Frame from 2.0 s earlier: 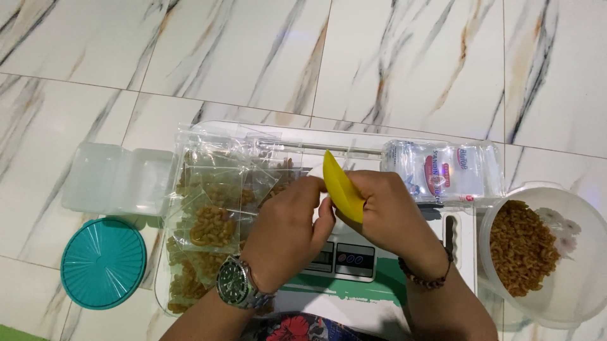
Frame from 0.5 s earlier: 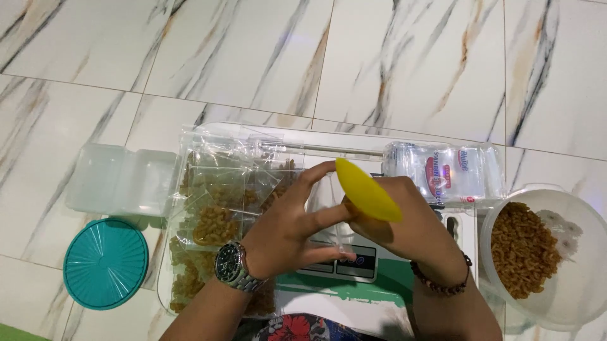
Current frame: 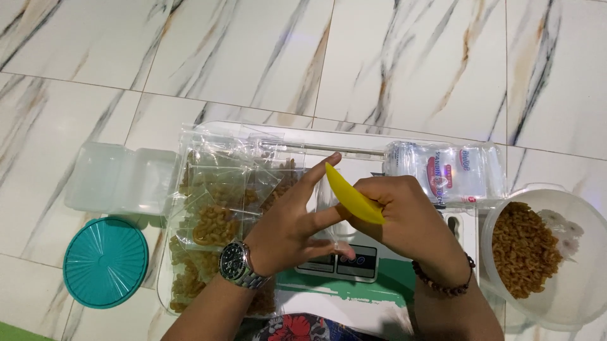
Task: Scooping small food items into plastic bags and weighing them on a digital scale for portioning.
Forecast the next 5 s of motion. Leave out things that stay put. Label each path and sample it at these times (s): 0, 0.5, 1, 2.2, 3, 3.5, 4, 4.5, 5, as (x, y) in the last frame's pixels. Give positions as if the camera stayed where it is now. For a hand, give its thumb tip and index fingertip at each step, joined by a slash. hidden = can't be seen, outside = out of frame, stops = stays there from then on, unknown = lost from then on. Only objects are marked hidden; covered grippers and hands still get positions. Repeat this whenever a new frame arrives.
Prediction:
yellow plastic spoon: (355, 197) (341, 192) (348, 188) (512, 244) (543, 245) (458, 230) (383, 215) (388, 210) (596, 224)
small clear zip bag: (334, 210) (325, 214) (322, 202) (361, 219) (366, 228) (381, 238) (362, 232) (356, 231) (348, 228)
left hand: (352, 259)/(356, 211) (349, 232)/(338, 197) (340, 219)/(332, 194) (359, 251)/(339, 197) (364, 253)/(355, 213) (387, 258)/(385, 208) (389, 250)/(364, 197) (389, 245)/(358, 197) (368, 244)/(340, 184)
right hand: (341, 218)/(352, 216) (345, 210)/(350, 203) (356, 203)/(362, 192) (533, 250)/(534, 259) (574, 260)/(571, 267) (500, 228)/(504, 234) (417, 231)/(427, 233) (437, 217)/(447, 220) outside

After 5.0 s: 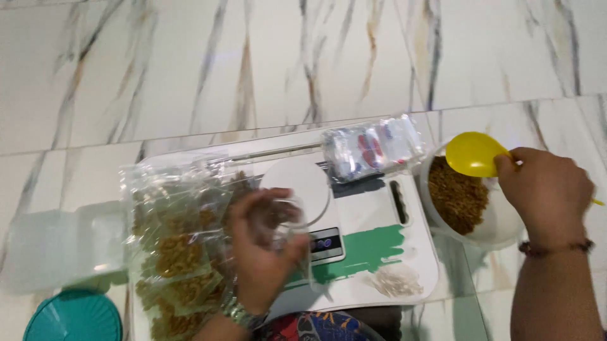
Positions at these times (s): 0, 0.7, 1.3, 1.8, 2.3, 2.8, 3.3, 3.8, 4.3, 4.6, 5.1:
yellow plastic spoon: (477, 155) (426, 190) (436, 185) (426, 180) (327, 191) (362, 189) (362, 191) (414, 190) (371, 199) (347, 215) (366, 207)
small clear zip bag: (280, 227) (287, 221) (294, 223) (309, 220) (286, 227) (289, 244) (289, 205) (281, 206) (281, 206) (276, 211) (275, 210)
left hand: (310, 235)/(265, 188) (306, 242)/(249, 207) (312, 249)/(256, 195) (331, 240)/(297, 188) (325, 233)/(272, 181) (294, 209)/(293, 186) (253, 209)/(255, 192) (208, 222)/(216, 209) stops
right hand: (509, 162)/(518, 164) (442, 194)/(448, 198) (451, 191)/(454, 195) (450, 178)/(459, 180) (348, 193)/(360, 173) (324, 210)/(326, 199) (335, 208)/(339, 210) (389, 198)/(384, 198) (347, 212)/(345, 211) (330, 232)/(334, 235) (344, 218)/(349, 226)

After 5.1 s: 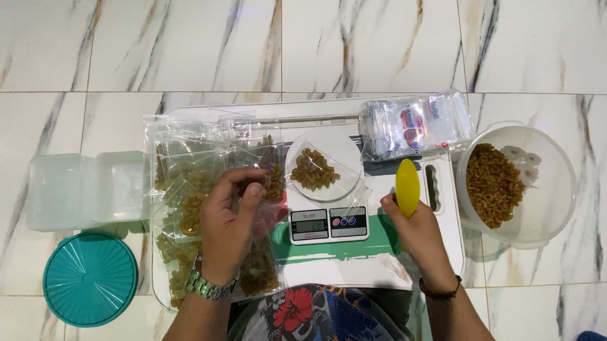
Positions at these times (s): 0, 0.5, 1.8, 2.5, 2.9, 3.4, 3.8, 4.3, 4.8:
yellow plastic spoon: (408, 189) (369, 196) (371, 216) (359, 219) (356, 222) (356, 223) (356, 222) (360, 221) (382, 217)
small clear zip bag: (323, 176) (324, 188) (338, 227) (334, 222) (336, 222) (335, 222) (335, 220) (339, 221) (340, 198)
left hand: (255, 180)/(264, 169) (336, 238)/(332, 181) (338, 251)/(346, 199) (330, 241)/(337, 190) (332, 244)/(338, 185) (330, 241)/(338, 195) (331, 238)/(340, 193) (346, 249)/(350, 183) (345, 222)/(362, 162)
right hand: (382, 196)/(385, 206) (351, 208)/(355, 223) (363, 243)/(389, 206) (353, 246)/(378, 208) (352, 249)/(376, 209) (352, 249)/(377, 210) (353, 249)/(378, 210) (355, 247)/(380, 210) (376, 244)/(404, 212)

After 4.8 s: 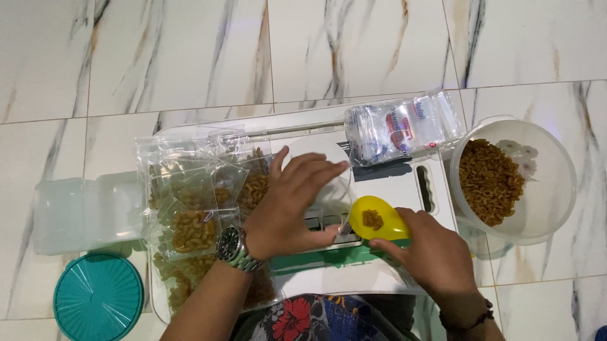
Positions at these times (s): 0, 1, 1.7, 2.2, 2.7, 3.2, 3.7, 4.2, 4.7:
yellow plastic spoon: (378, 219) (430, 211) (524, 183) (392, 214) (354, 280) (367, 285) (353, 287) (365, 252) (383, 224)
small clear zip bag: (328, 204) (318, 184) (318, 184) (318, 184) (311, 223) (308, 277) (293, 278) (189, 238) (184, 207)
left hand: (336, 227)/(346, 167) (223, 221)/(214, 204) (236, 223)/(230, 211) (239, 226)/(235, 216) (302, 265)/(286, 227) (288, 277)/(289, 274) (267, 273)/(279, 274) (148, 208)/(154, 203) (157, 166)/(136, 155)
right hand: (373, 247)/(401, 213) (419, 234)/(458, 216) (531, 205)/(557, 194) (392, 215)/(385, 187) (353, 240)/(354, 228) (320, 274)/(327, 269) (312, 273)/(317, 268) (328, 252)/(324, 238) (353, 228)/(351, 222)

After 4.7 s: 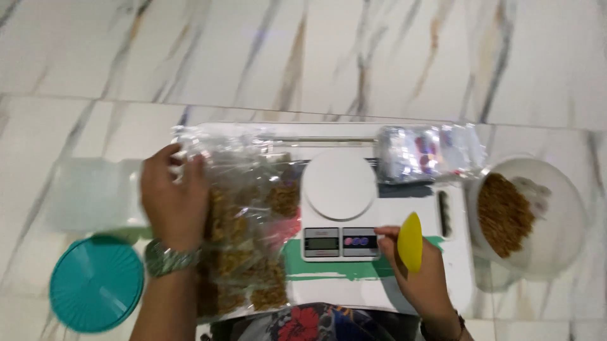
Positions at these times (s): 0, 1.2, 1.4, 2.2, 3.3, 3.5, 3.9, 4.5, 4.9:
yellow plastic spoon: (410, 242) (400, 178) (400, 178) (398, 171) (374, 285) (362, 284) (383, 273) (399, 263) (410, 256)
small clear zip bag: hidden hidden hidden hidden (355, 242) (360, 226) (342, 218) (350, 212) (349, 217)
left hand: (198, 160)/(180, 147) (254, 233)/(253, 226) (252, 234)/(251, 228) (251, 237)/(250, 231) (324, 251)/(329, 245) (330, 238)/(341, 236) (333, 238)/(334, 243) (353, 252)/(341, 255) (351, 250)/(348, 252)
right hand: (379, 243)/(376, 237) (422, 187)/(418, 161) (424, 182)/(419, 162) (417, 187)/(409, 154) (373, 236)/(379, 240) (365, 243)/(366, 242) (376, 266)/(358, 226) (355, 267)/(350, 250) (357, 265)/(353, 245)

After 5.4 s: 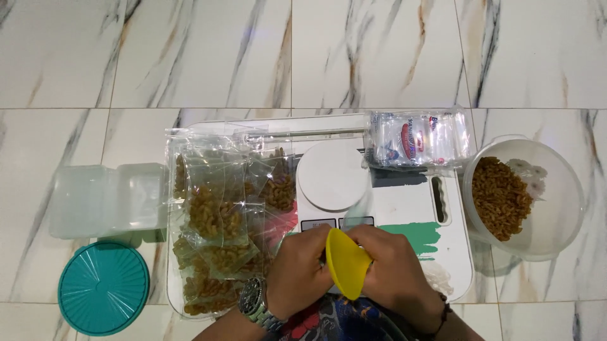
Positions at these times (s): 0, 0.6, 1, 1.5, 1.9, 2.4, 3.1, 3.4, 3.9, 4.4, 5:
yellow plastic spoon: (347, 263) (385, 232) (385, 234) (420, 202) (509, 175) (481, 183) (493, 182) (494, 179) (450, 184) (365, 199) (359, 236)
small clear zip bag: (340, 217) (351, 229) (346, 248) (332, 246) (330, 232) (332, 231) (320, 234) (316, 234) (372, 220) (353, 218) (335, 204)
left hand: (342, 262)/(338, 251) (327, 240)/(325, 248) (368, 276)/(358, 209) (354, 275)/(344, 244) (350, 266)/(310, 224) (349, 256)/(315, 234) (339, 259)/(307, 247) (341, 257)/(327, 234) (384, 245)/(369, 216) (368, 224)/(347, 193) (358, 222)/(326, 187)
right hand: (346, 267)/(341, 244) (358, 244)/(357, 242) (360, 253)/(361, 255) (403, 240)/(423, 189) (531, 183)/(527, 190) (505, 196)/(499, 189) (516, 196)/(510, 191) (519, 190)/(513, 186) (492, 179)/(481, 182) (404, 208)/(414, 195) (366, 237)/(359, 208)

